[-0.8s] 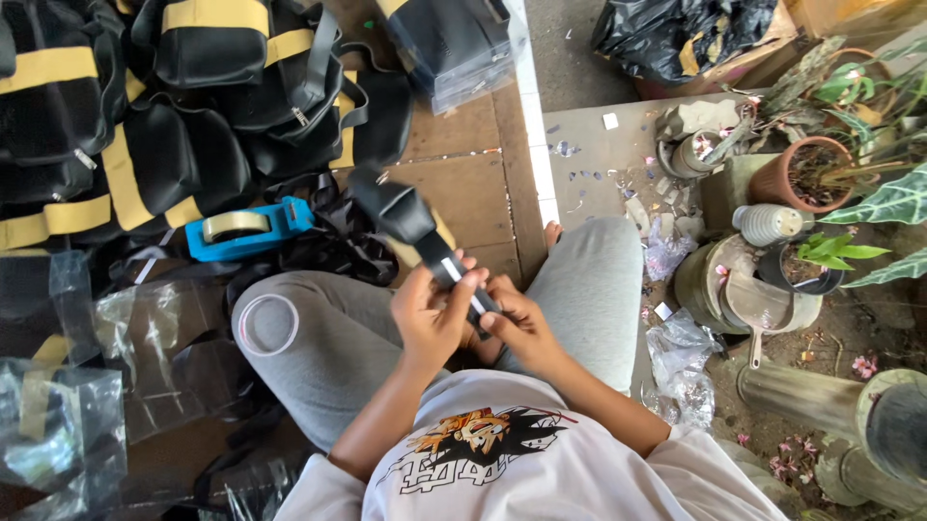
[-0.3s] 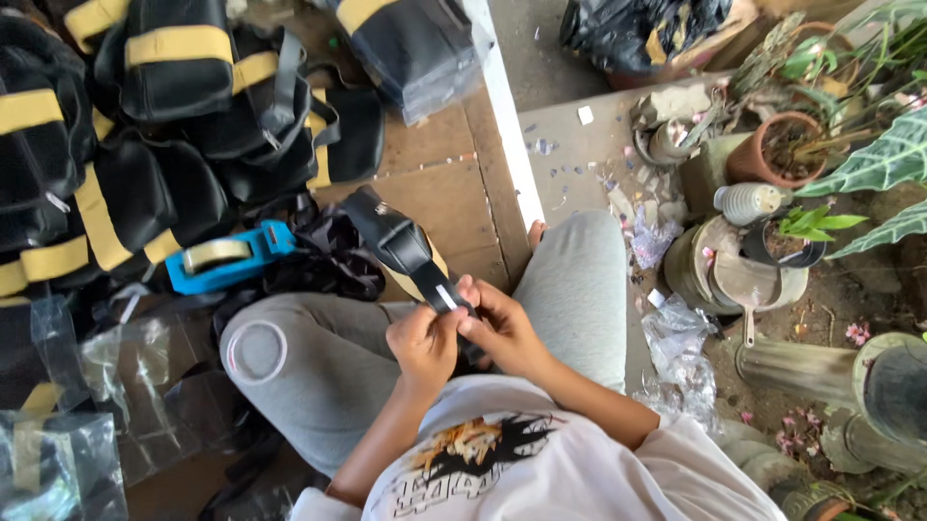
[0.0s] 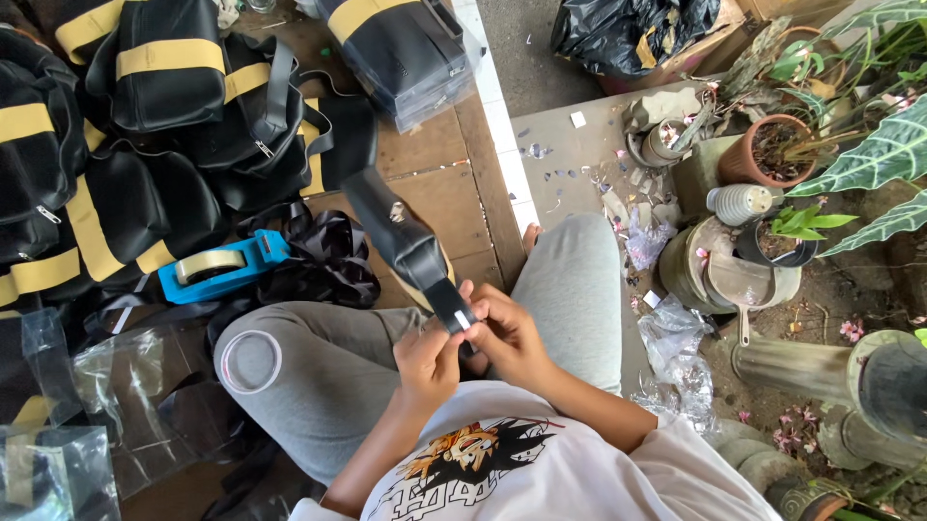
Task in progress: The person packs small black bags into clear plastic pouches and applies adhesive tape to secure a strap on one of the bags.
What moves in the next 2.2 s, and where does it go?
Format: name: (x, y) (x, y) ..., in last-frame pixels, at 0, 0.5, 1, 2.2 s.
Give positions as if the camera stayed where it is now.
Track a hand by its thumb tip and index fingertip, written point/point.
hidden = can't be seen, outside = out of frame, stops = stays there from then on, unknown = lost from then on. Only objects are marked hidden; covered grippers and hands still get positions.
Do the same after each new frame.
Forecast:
small black bag with tan stripe and strap: (401, 234) (373, 247) (386, 258) (373, 256)
left hand: (463, 326)/(471, 333) (477, 325)/(487, 332) (463, 329)/(466, 316) (439, 307)/(439, 313)

